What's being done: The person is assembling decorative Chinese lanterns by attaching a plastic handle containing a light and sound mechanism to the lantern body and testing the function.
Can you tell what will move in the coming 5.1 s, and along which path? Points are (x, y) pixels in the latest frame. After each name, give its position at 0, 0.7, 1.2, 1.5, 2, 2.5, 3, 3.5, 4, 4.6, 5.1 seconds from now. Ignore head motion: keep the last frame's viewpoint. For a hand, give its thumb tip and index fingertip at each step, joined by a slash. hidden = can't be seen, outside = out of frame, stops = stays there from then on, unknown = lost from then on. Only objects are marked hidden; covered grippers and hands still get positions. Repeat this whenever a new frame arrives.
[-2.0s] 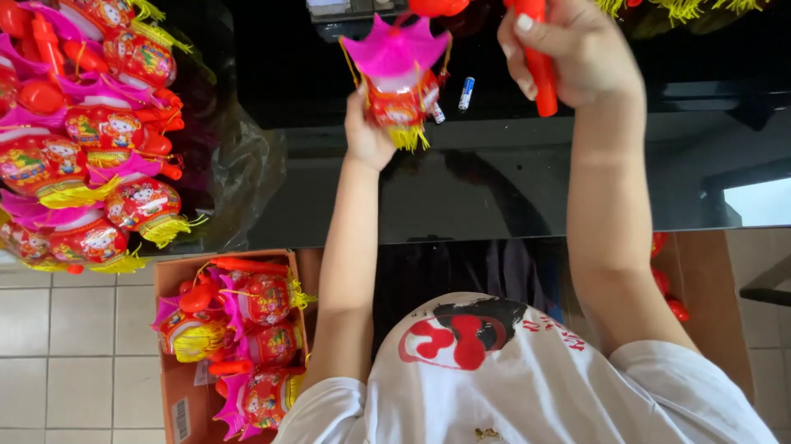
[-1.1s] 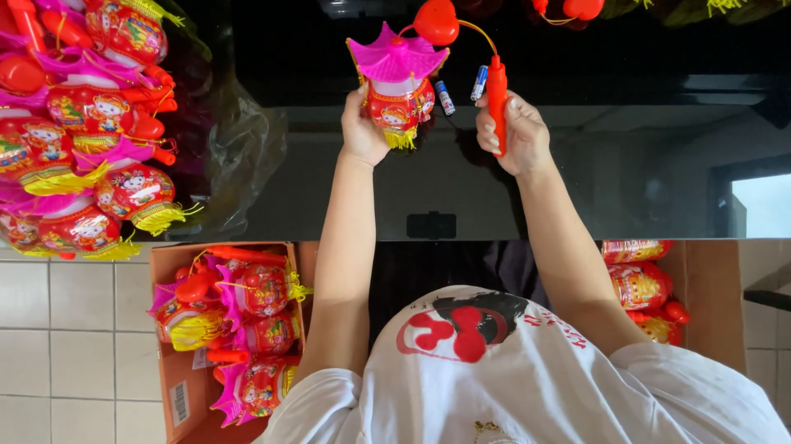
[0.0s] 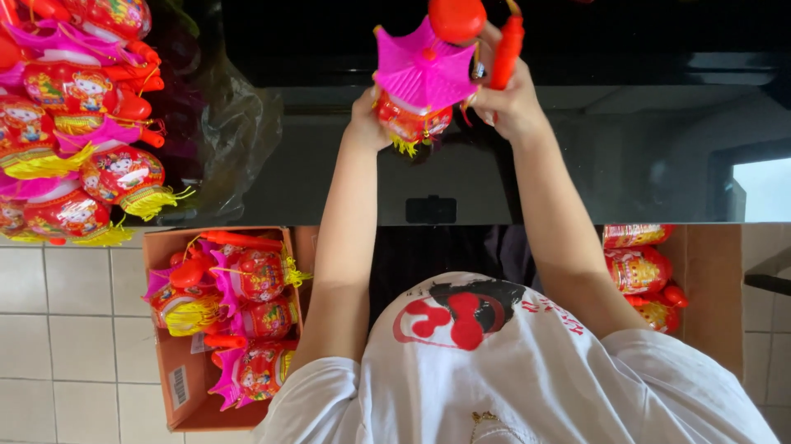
red lantern with pink roof and yellow fringe: (418, 101) (428, 91) (477, 51) (472, 57) (514, 38) (528, 71) (546, 53) (524, 43) (501, 32) (438, 84) (415, 70)
red plastic handle tube: (506, 55) (488, 49) (567, 35) (563, 47) (606, 26) (626, 39) (634, 32) (614, 27) (591, 21) (582, 43) (517, 68)
left hand: (378, 90)/(406, 92) (395, 114)/(454, 96) (427, 143)/(428, 131) (451, 138)/(477, 123) (434, 156)/(452, 138) (481, 130)/(504, 117) (386, 162)/(410, 136) (496, 132)/(504, 79) (438, 129)/(450, 125) (441, 137)/(431, 64) (409, 101)/(412, 57)
right hand: (462, 98)/(470, 21) (456, 96)/(449, 46) (501, 73)/outside (501, 81)/(519, 7) (571, 35)/outside (594, 45)/(593, 18) (596, 57)/(600, 18) unknown

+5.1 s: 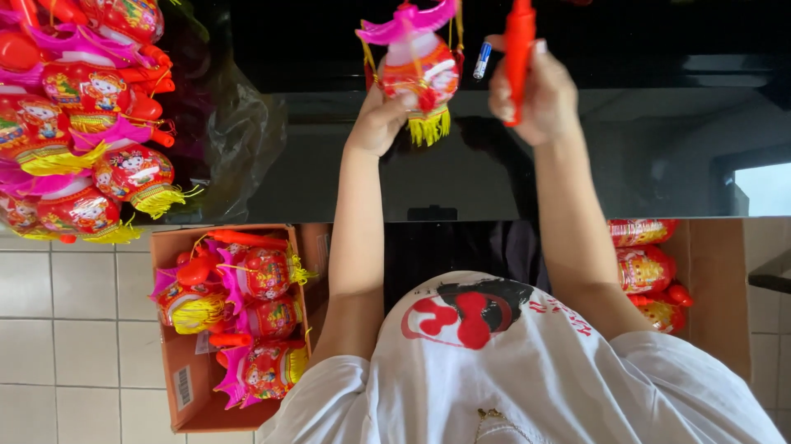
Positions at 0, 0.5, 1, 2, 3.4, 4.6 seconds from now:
red lantern with pink roof and yellow fringe: (418, 70) (423, 79) (426, 83) (447, 195) (429, 130) (383, 129)
red plastic handle tube: (517, 68) (504, 87) (504, 90) (505, 169) (500, 146) (487, 125)
left hand: (413, 100)/(415, 58) (413, 104)/(427, 73) (418, 108)/(427, 77) (444, 188)/(454, 207) (416, 156)/(432, 125) (390, 135)/(364, 125)
right hand: (543, 42)/(491, 40) (517, 71)/(492, 71) (516, 75)/(493, 72) (498, 213)/(496, 218) (509, 133)/(485, 120) (488, 102)/(466, 100)

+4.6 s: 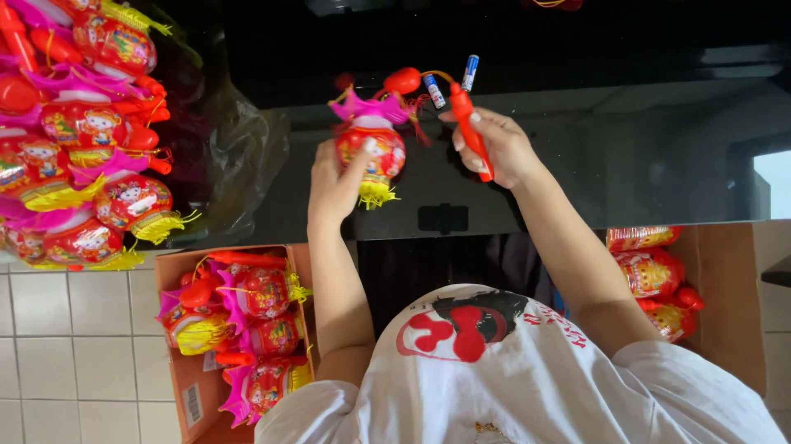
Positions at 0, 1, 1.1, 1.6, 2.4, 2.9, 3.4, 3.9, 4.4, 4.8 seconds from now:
red lantern with pink roof and yellow fringe: (370, 146) (315, 117) stops
red plastic handle tube: (472, 138) (471, 138) (470, 135) (441, 94) (445, 89) (448, 95) (451, 94) (457, 89) (379, 81) (394, 96)
blue and white AA battery: (434, 91) (434, 91) (434, 91) (434, 91) (434, 91) (434, 91) (434, 91) (434, 91) (419, 87) (433, 72)
left hand: (375, 152)/(351, 143) (456, 101)/(471, 85) (456, 106)/(468, 89) (404, 68)/(411, 56) (399, 69)/(405, 61) (400, 71)/(405, 62) (402, 70)/(406, 65) (381, 67)/(388, 68) (382, 71)/(366, 70) (379, 67)/(388, 79)
right hand: (472, 115)/(451, 114) (470, 112)/(452, 121) (467, 113)/(449, 120) (461, 111)/(449, 109) (474, 101)/(463, 92) (467, 110)/(466, 90) (466, 111)/(471, 93) (469, 111)/(484, 104) (419, 104)/(430, 86) (441, 87)/(441, 75)

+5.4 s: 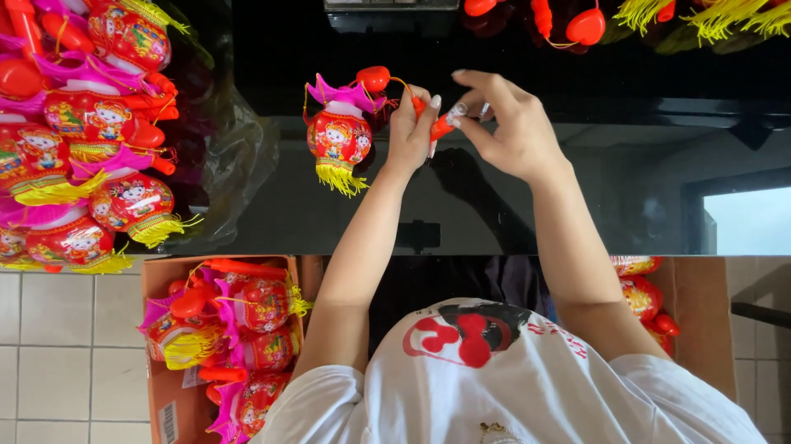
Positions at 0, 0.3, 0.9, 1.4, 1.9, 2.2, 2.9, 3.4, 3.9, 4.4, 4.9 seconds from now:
red plastic handle tube: (439, 128) (435, 123) (435, 122) (461, 113) (459, 117) (458, 109) (468, 133) (464, 137) (463, 134) (462, 138) (470, 140)
blue and white AA battery: (484, 110) (484, 110) (452, 104) (479, 84) (441, 91) hidden hidden hidden hidden hidden hidden
left hand: (435, 98)/(431, 109) (432, 95)/(428, 106) (433, 92)/(430, 105) (436, 87)/(442, 90) (429, 86)/(434, 74) (441, 87)/(437, 67) (450, 107)/(447, 84) (443, 110)/(442, 87) (442, 113)/(440, 90) (446, 110)/(444, 92) (445, 114)/(445, 96)
right hand: (458, 117)/(457, 79) (476, 79)/(500, 61) (456, 106)/(462, 96) (468, 110)/(467, 89) (451, 120)/(455, 105) (451, 115)/(457, 98) (473, 106)/(456, 129) (459, 129)/(454, 118) (461, 123)/(461, 118) (448, 144)/(452, 126) (468, 118)/(450, 127)

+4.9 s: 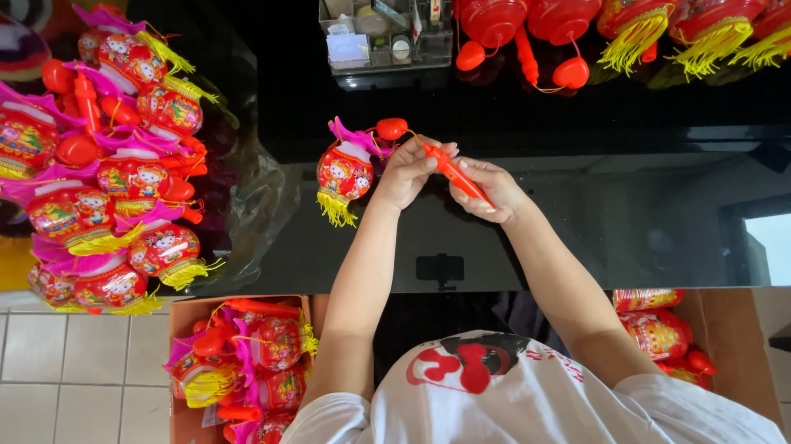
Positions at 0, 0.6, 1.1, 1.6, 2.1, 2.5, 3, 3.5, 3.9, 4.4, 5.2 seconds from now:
red lantern with pink roof and yellow fringe: (346, 170) (346, 170) (346, 170) (346, 170) (346, 170) (346, 170) (346, 170) (346, 170) (346, 170) (386, 152) (433, 214)
red plastic handle tube: (465, 183) (454, 177) (456, 177) (453, 181) (453, 176) (456, 176) (457, 175) (458, 178) (461, 174) (475, 158) (560, 216)
left hand: (440, 160)/(439, 144) (446, 154)/(445, 132) (448, 156)/(457, 132) (443, 153)/(451, 140) (443, 152)/(454, 138) (444, 155)/(456, 140) (442, 155)/(461, 142) (442, 150)/(461, 137) (444, 156)/(464, 141) (404, 170)/(374, 108) (428, 231)/(409, 175)
right hand: (461, 163)/(446, 171) (447, 167)/(439, 169) (458, 159)/(441, 175) (451, 165)/(435, 166) (459, 163)/(446, 173) (459, 161)/(446, 169) (454, 164)/(433, 158) (456, 163)/(438, 167) (458, 162)/(442, 163) (480, 154)/(455, 137) (569, 238)/(544, 207)

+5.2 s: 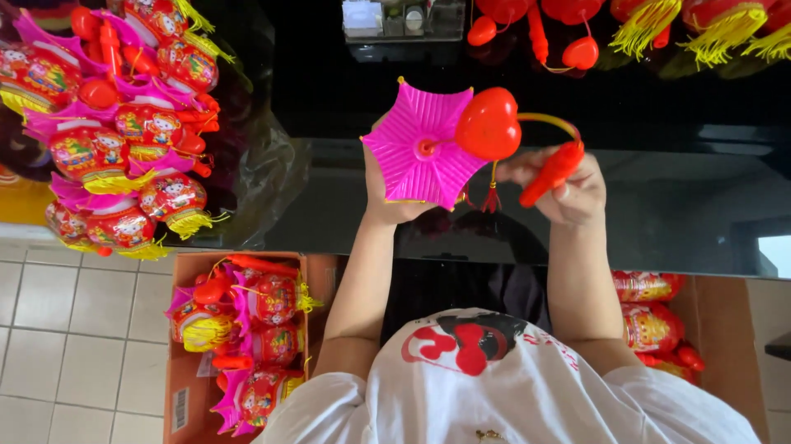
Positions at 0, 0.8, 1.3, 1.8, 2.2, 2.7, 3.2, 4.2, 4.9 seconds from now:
red lantern with pink roof and yellow fringe: (424, 150) (442, 154) (440, 159) (431, 153) (451, 196) (453, 204) (437, 156) (431, 158) (444, 189)
red plastic handle tube: (550, 176) (508, 172) (508, 163) (512, 158) (508, 186) (510, 189) (485, 197) (492, 174) (503, 179)
left hand: (423, 185)/(409, 131) (401, 157)/(446, 141) (399, 151)/(447, 145) (444, 185)/(441, 144) (447, 228)/(471, 196) (441, 235)/(469, 219) (426, 179)/(448, 155) (418, 171)/(443, 143) (445, 213)/(458, 221)
right hand: (557, 198)/(535, 167) (527, 160)/(499, 144) (523, 148)/(493, 132) (517, 159)/(501, 130) (511, 238)/(508, 204) (508, 235)/(501, 228) (498, 191)/(484, 178) (505, 164)/(484, 144) (502, 226)/(496, 226)

